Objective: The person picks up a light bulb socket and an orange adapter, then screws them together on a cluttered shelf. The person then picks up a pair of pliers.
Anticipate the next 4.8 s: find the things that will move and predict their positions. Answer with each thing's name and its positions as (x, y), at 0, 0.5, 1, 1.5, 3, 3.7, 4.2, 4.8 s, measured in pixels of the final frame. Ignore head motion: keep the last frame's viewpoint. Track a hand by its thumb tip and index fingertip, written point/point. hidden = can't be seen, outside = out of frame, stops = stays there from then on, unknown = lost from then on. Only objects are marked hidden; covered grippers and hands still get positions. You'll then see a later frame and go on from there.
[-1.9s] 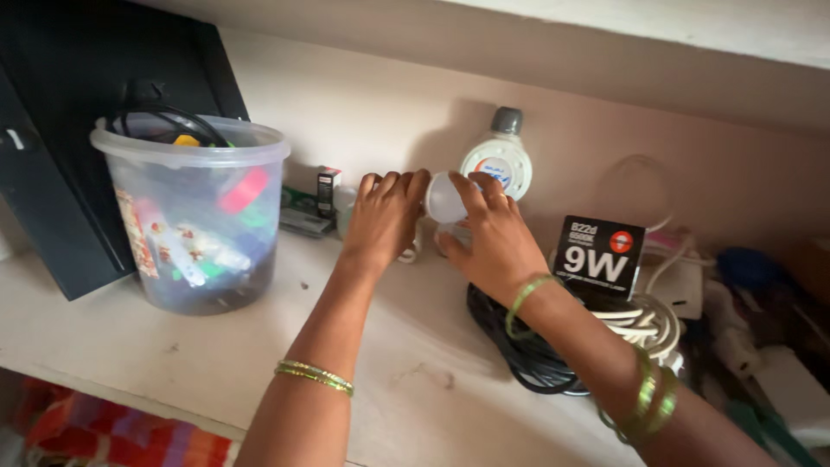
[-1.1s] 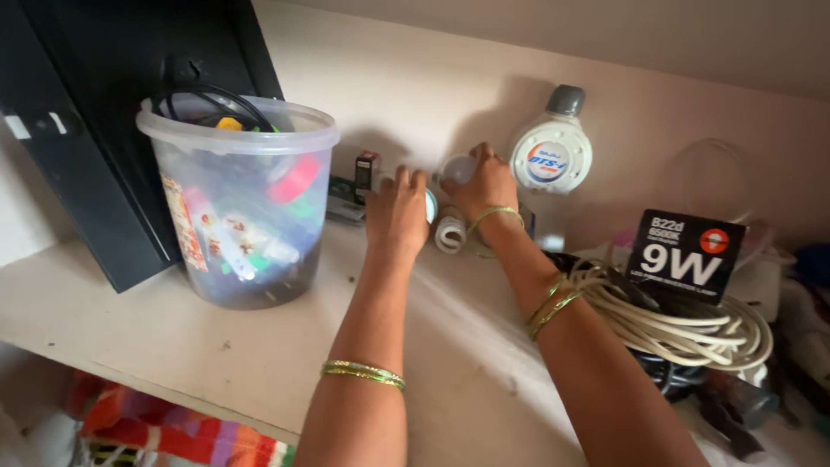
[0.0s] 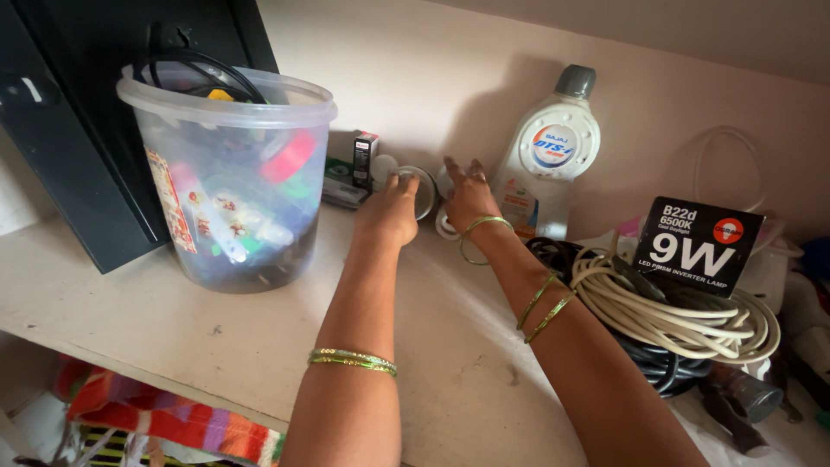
black 9W bulb box: (696, 249) (696, 249) (696, 249) (696, 249) (670, 248) (685, 221) (595, 215) (471, 91)
left hand: (395, 217)/(411, 174) (398, 219)/(412, 175) (398, 221)/(410, 170) (409, 206)/(421, 158) (513, 243)/(555, 204) (551, 236)/(560, 143) (510, 229)/(531, 151) (419, 130)/(473, 36)
right hand: (455, 197)/(448, 155) (457, 196)/(465, 162) (464, 197)/(471, 159) (457, 195)/(465, 138) (655, 295)/(667, 195) (637, 274)/(671, 169) (613, 277)/(665, 170) (589, 273)/(619, 201)

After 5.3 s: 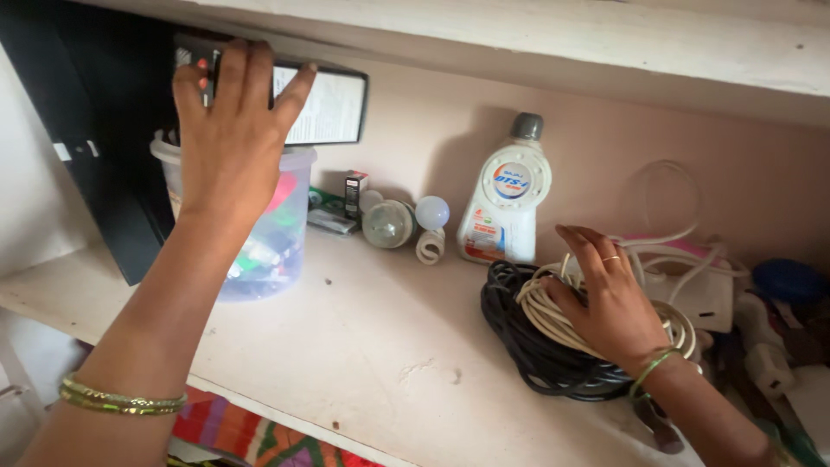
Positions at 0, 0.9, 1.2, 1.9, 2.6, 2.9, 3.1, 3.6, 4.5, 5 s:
black 9W bulb box: (272, 101) (233, 101) (228, 96) (228, 95) (297, 120) stops
dark metal ring: hidden hidden hidden hidden hidden hidden hidden hidden (397, 255) (362, 270)
left hand: (254, 123)/(298, 69) (300, 150)/(280, 113) (308, 148)/(271, 125) (299, 177)/(272, 147) (419, 218)/(420, 189) (568, 252)/(562, 240) (572, 286)/(560, 269) (554, 273)/(570, 272) (381, 214)/(379, 223) (337, 242)/(338, 245)
right hand: (546, 285)/(565, 228) (548, 285)/(563, 235) (549, 284)/(562, 236) (549, 282)/(560, 236) (568, 268)/(565, 244) (604, 268)/(601, 258) (613, 269)/(604, 254) (599, 276)/(595, 259) (600, 270)/(599, 246) (597, 272)/(597, 250)

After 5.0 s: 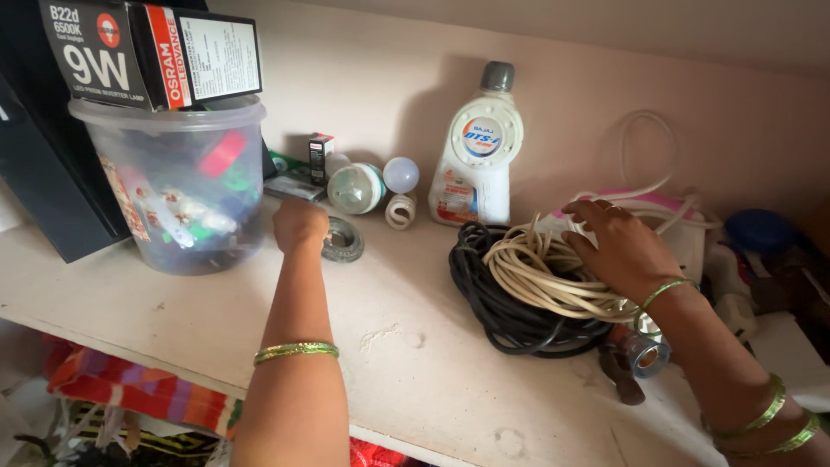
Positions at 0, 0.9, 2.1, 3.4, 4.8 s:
rusty hammer head: (621, 376) (621, 376) (621, 376) (621, 376) (542, 237)
bulb socket with orange adapter: (642, 350) (642, 350) (642, 350) (650, 325) (647, 358)
left hand: (312, 214)/(314, 217) (330, 228)/(318, 218) (405, 207)/(406, 197) (613, 325)/(622, 322) (546, 251)/(562, 222)
right hand: (569, 234)/(571, 212) (570, 240)/(570, 222) (563, 230)/(562, 215) (623, 343)/(645, 320) (675, 298)/(675, 272)

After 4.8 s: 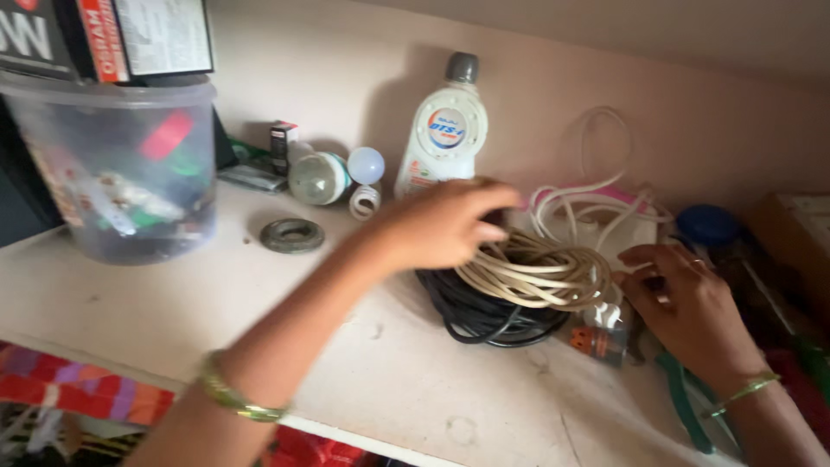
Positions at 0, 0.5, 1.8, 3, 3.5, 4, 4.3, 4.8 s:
rusty hammer head: (494, 218) (267, 236) (251, 247) stops
bulb socket with orange adapter: (599, 340) (599, 340) (599, 340) (589, 192) (576, 214) (546, 231) (546, 239) (547, 238)
left hand: (502, 234)/(518, 206) (265, 238)/(258, 236) (461, 223)/(462, 217) (585, 251)/(572, 209) (574, 244)/(563, 192) (543, 220)/(528, 218) (537, 208)/(529, 220) (540, 216)/(526, 222)
right hand: (627, 279)/(627, 255) (620, 275)/(624, 250) (623, 291)/(621, 275) (609, 199)/(603, 178) (588, 231)/(598, 197) (549, 251)/(560, 230) (550, 254)/(563, 238) (546, 257)/(559, 242)

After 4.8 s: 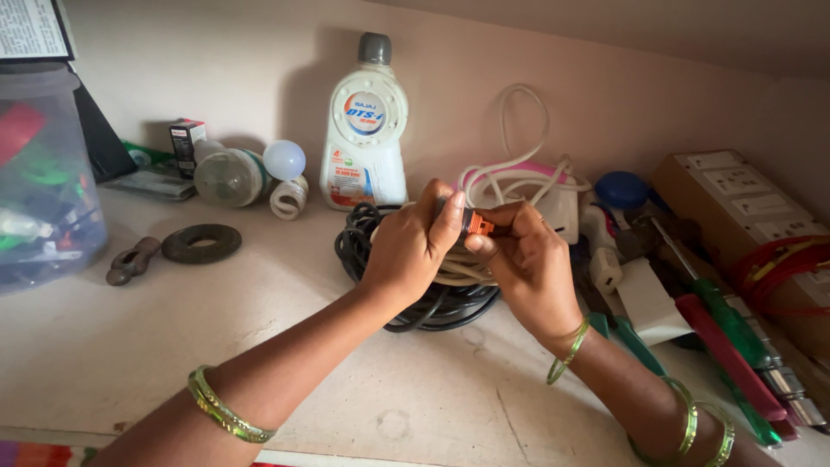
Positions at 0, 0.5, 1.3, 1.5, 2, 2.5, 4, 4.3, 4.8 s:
bulb socket with orange adapter: (468, 222) (468, 223) (463, 210) (471, 216) (464, 209) (472, 211) (435, 177) (470, 193) (474, 192)
left hand: (459, 200)/(449, 208) (484, 227)/(463, 203) (477, 233)/(473, 184) (464, 238)/(482, 190) (455, 235)/(462, 181) (454, 236)/(470, 179) (453, 188)/(441, 158) (467, 199)/(450, 174) (470, 200)/(466, 174)
right hand: (470, 242)/(481, 226) (495, 233)/(491, 230) (523, 213)/(519, 190) (501, 226)/(498, 199) (495, 223)/(504, 195) (483, 235)/(491, 192) (488, 224)/(491, 197) (478, 229)/(491, 191) (488, 222)/(491, 180)

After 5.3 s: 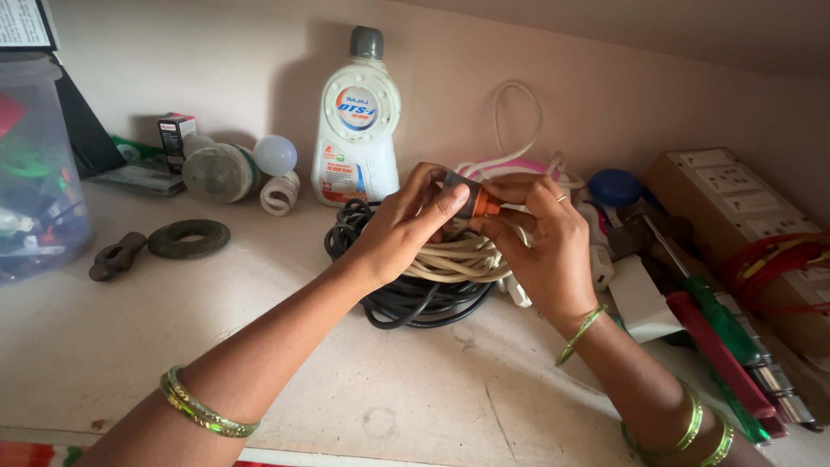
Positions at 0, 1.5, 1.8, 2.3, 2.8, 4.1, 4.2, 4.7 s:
bulb socket with orange adapter: (469, 197) (469, 193) (469, 194) (464, 192) (461, 194) (428, 347) (427, 347) (497, 205)
left hand: (458, 190)/(457, 192) (463, 203)/(454, 177) (462, 201)/(454, 177) (455, 195)/(449, 176) (458, 197)/(450, 176) (463, 228)/(472, 217) (461, 229)/(469, 219) (444, 193)/(447, 187)
right hand: (480, 222)/(490, 190) (477, 222)/(486, 179) (477, 222)/(488, 178) (483, 217)/(494, 186) (495, 207)/(499, 198) (434, 353)/(425, 316) (432, 369)/(417, 328) (512, 216)/(499, 189)

